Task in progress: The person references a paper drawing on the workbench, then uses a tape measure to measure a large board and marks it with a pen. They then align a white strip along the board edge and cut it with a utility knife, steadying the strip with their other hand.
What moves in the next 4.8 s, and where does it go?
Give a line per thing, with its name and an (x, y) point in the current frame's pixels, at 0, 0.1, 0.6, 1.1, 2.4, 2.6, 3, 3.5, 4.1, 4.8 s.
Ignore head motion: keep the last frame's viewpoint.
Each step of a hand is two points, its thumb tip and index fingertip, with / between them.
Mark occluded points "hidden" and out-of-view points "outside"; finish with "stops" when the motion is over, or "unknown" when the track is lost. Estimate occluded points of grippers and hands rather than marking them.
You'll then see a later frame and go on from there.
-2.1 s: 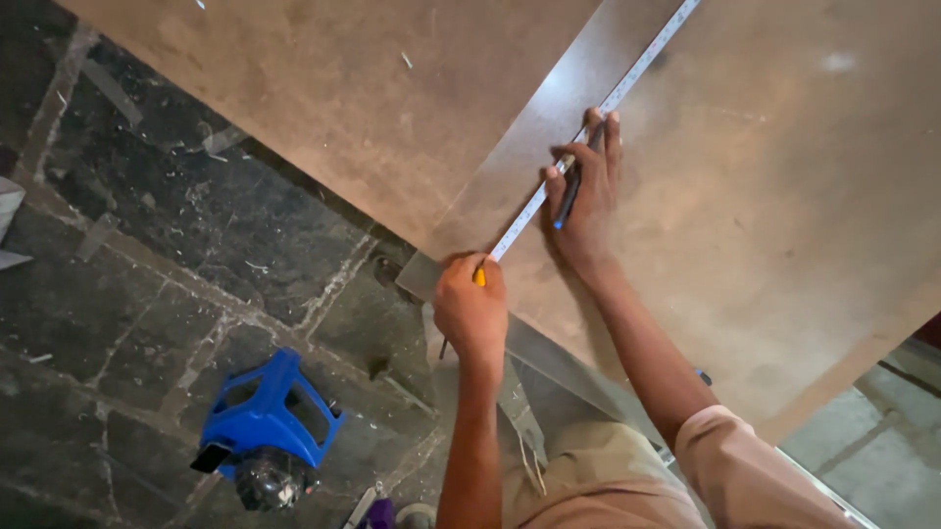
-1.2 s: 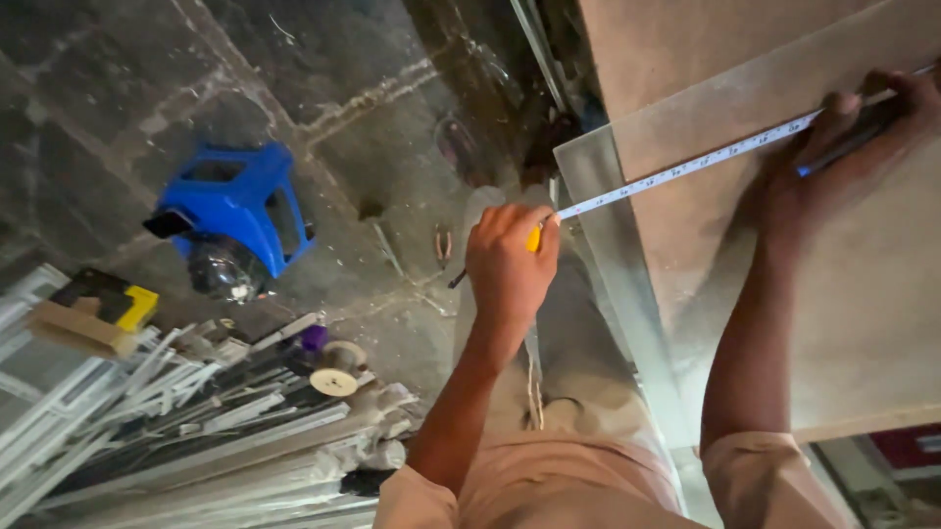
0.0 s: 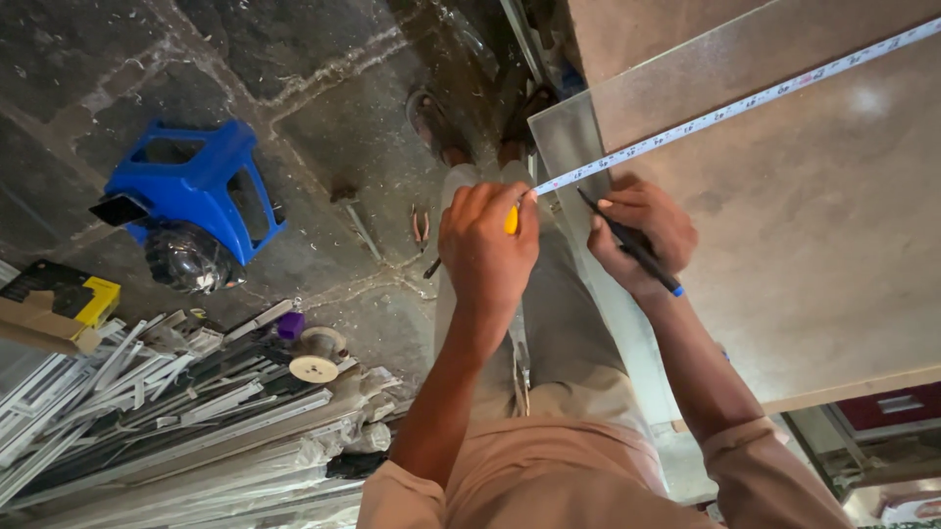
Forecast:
yellow tape measure: (510, 219) (511, 218) (508, 219) (507, 217) (490, 172) (490, 166) (488, 169) (490, 175) (492, 185) (488, 183)
black pen with blue end: (631, 244) (631, 243) (622, 243) (626, 245) hidden hidden hidden hidden (694, 259) (697, 257)
left hand: (530, 196)/(524, 189) (530, 195)/(524, 188) (528, 195)/(522, 188) (529, 193)/(520, 187) (512, 157)/(503, 150) (510, 151)/(502, 143) (510, 155)/(502, 146) (512, 162)/(505, 156) stops
right hand: (595, 208)/(608, 203) (594, 208)/(607, 205) (588, 206)/(598, 206) (594, 210)/(604, 210) outside outside outside outside (661, 235)/(703, 232) (665, 233)/(702, 229)

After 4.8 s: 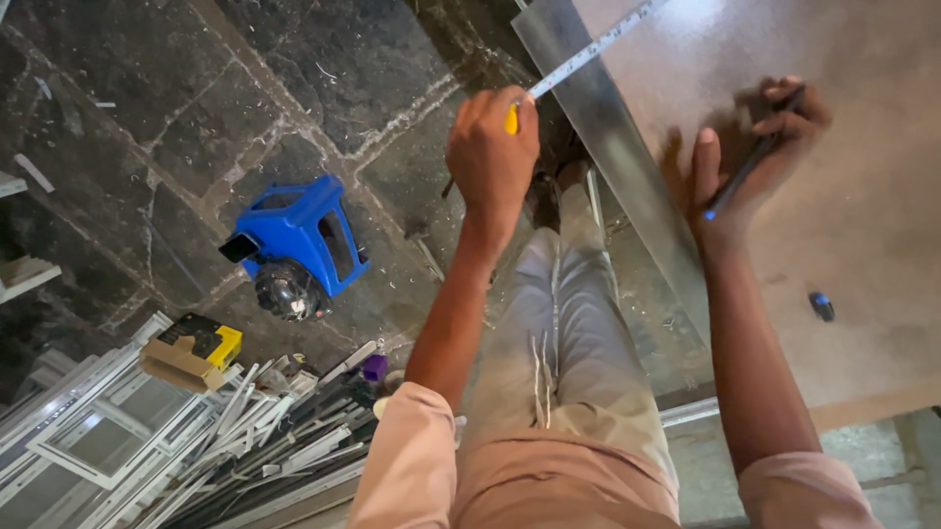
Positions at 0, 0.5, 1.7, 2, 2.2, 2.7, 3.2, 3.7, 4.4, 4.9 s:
yellow tape measure: (510, 119) (511, 119) (666, 394) (655, 402) (632, 398) (643, 399) (670, 386) (669, 385) (675, 375) (696, 396)
black pen with blue end: (754, 156) (729, 160) (781, 505) (781, 504) (788, 501) (787, 500) (784, 494) stops
left hand: (527, 100)/(519, 94) (531, 100)/(525, 93) (684, 383)/(680, 371) (673, 391)/(669, 380) (652, 385)/(647, 377) (665, 385)/(659, 375) (691, 375)/(686, 365) (689, 375)/(683, 365) (695, 374)/(686, 367) (717, 392)/(708, 383)
right hand: (707, 134)/(754, 125) (697, 128)/(746, 117) (760, 482)/(786, 485) (758, 481)/(782, 486) (766, 480)/(791, 483) (766, 477)/(788, 480) (764, 472)/(784, 474) (763, 473)/(785, 477) (757, 469)/(776, 472) (759, 474)/(776, 474)

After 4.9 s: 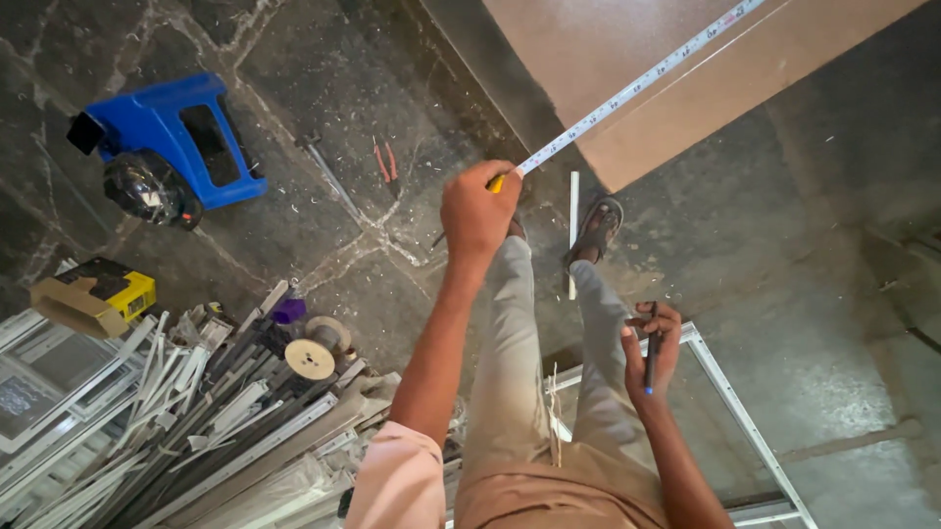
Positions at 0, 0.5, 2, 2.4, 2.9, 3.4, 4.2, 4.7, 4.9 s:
yellow tape measure: (496, 184) (494, 185) (473, 284) (562, 119) outside stops
black pen with blue end: (651, 353) (648, 352) (719, 404) (847, 317) outside hidden hidden hidden hidden
left hand: (515, 170)/(511, 167) (514, 174)/(511, 169) (480, 293)/(480, 289) (635, 114)/(623, 120) outside outside unknown
right hand: (626, 329)/(647, 327) (624, 329)/(644, 328) (698, 365)/(704, 369) (833, 273)/(843, 272) outside unknown

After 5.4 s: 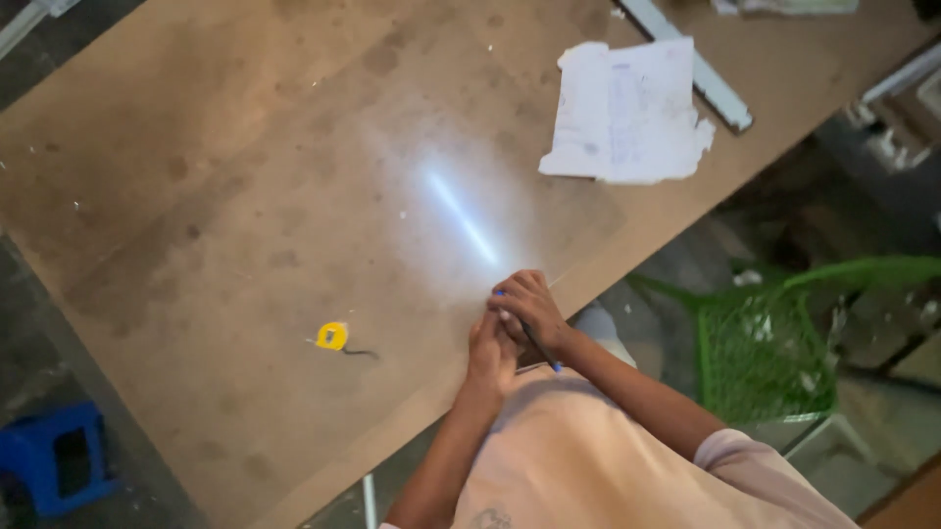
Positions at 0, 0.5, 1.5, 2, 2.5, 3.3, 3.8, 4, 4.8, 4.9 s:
black pen with blue end: (532, 335) (589, 184) (589, 184) (589, 184) (589, 184) (589, 184) (589, 184) (589, 184) hidden hidden
long white straightedge strip: (685, 59) (685, 59) outside outside (797, 47) outside (776, 88) (717, 163) (599, 2) outside
left hand: (491, 306)/(503, 312) (550, 209)/(554, 208) (541, 282)/(550, 285) (557, 290)/(563, 291) (529, 306)/(535, 313) (547, 319)/(552, 320) (552, 318)/(559, 320) (562, 298)/(568, 308) (574, 116)/(597, 130) (551, 114)/(575, 126)
right hand: (499, 315)/(491, 298) (704, 118)/(730, 77) (730, 71)/(729, 19) outside outside/(936, 155) (776, 53)/(766, 6) (862, 269)/(864, 238) (876, 366)/(886, 348) (717, 214)/(720, 215) (699, 190)/(703, 191)

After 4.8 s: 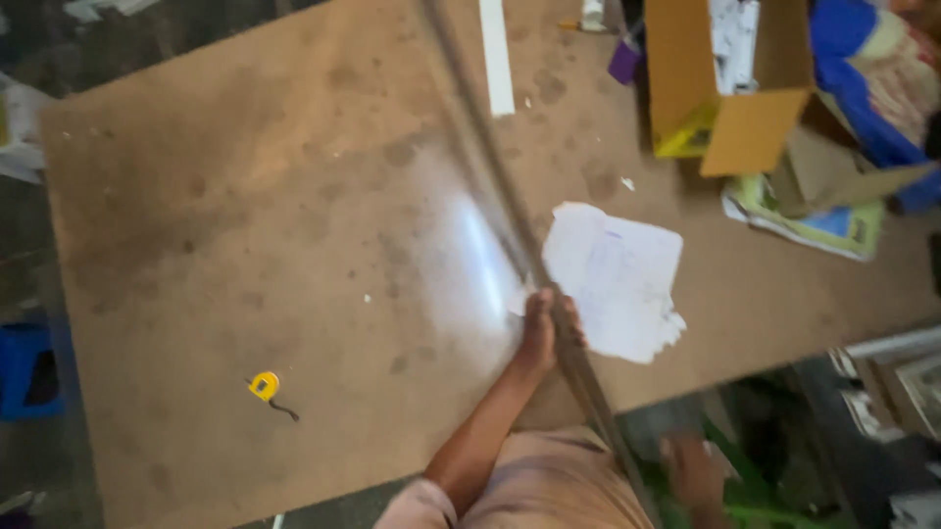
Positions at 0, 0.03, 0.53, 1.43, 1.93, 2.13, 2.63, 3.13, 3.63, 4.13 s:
long white straightedge strip: (529, 264) (517, 264) (154, 328) outside outside outside outside (77, 440) (196, 414) (193, 445)
yellow-handled cutter: (581, 25) (581, 25) (495, 196) outside outside outside outside outside outside outside
clear glass sheet: (301, 301) (301, 301) (301, 301) (301, 301) (301, 301) (301, 301) (301, 301) (301, 301) (283, 335) (299, 341)
left hand: (541, 289)/(563, 305) (518, 282)/(543, 295) (274, 381)/(328, 363) outside/(287, 528) outside outside outside (68, 379)/(112, 367) (113, 338)/(157, 330) (113, 329)/(161, 316)
right hand: (657, 423)/(663, 423) (648, 392)/(655, 392) (557, 40)/(559, 31) (388, 517)/(372, 493) outside outside outside (77, 519)/(89, 513) outside outside

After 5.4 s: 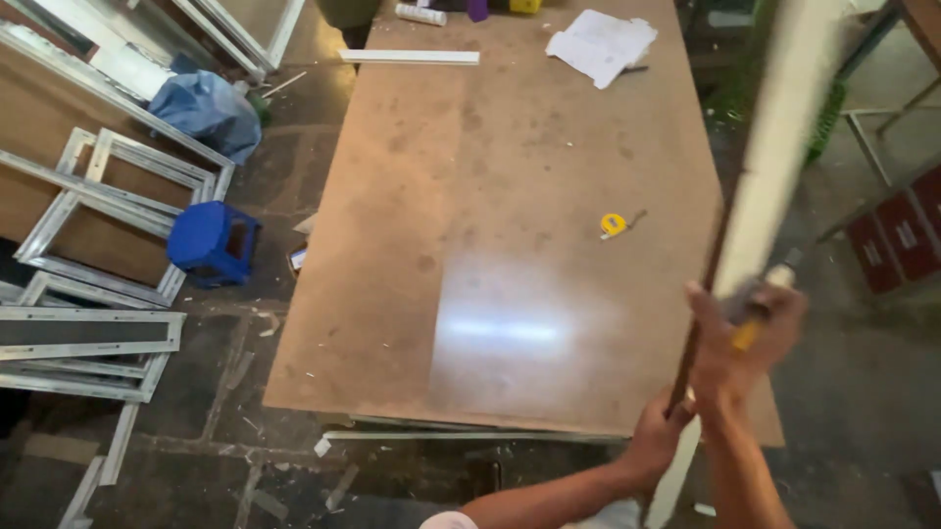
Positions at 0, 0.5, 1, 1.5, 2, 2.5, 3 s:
long white straightedge strip: (735, 272) (727, 423) (622, 420) (616, 422) (590, 421) (601, 425) (651, 422)
yellow-handled cutter: (762, 306) (866, 464) (649, 446) (628, 438) (622, 441) (626, 442) (632, 440)
left hand: (695, 404)/(695, 410) (559, 472)/(536, 449) (470, 408)/(461, 394) (456, 420)/(483, 391) (428, 424)/(462, 396) (433, 426)/(467, 398) (477, 429)/(514, 396)
right hand: (695, 293)/(756, 304) (805, 417)/(884, 466) (636, 415)/(655, 435) (604, 399)/(623, 428) (600, 405)/(617, 431) (605, 406)/(621, 432) (612, 405)/(630, 431)

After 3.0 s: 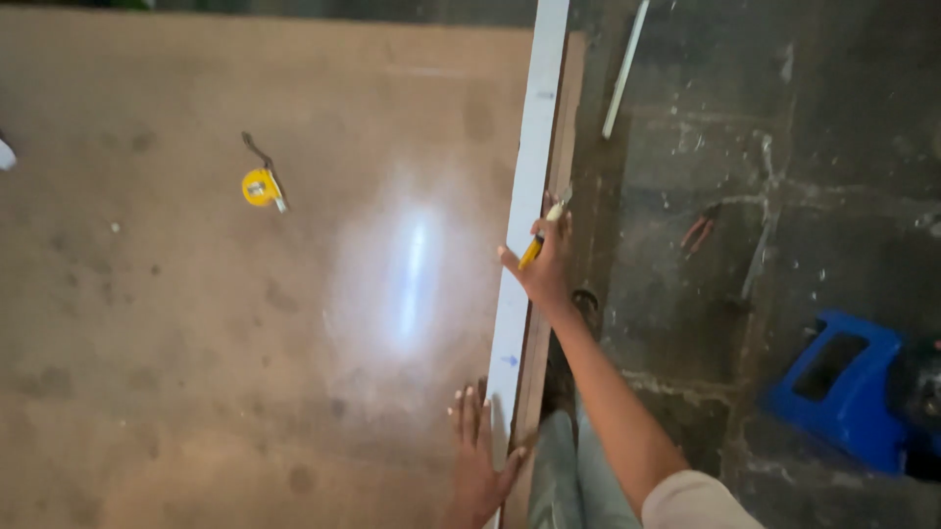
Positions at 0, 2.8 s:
long white straightedge strip: (525, 206) (515, 371)
left hand: (525, 442)/(483, 387) (502, 482)/(483, 447)

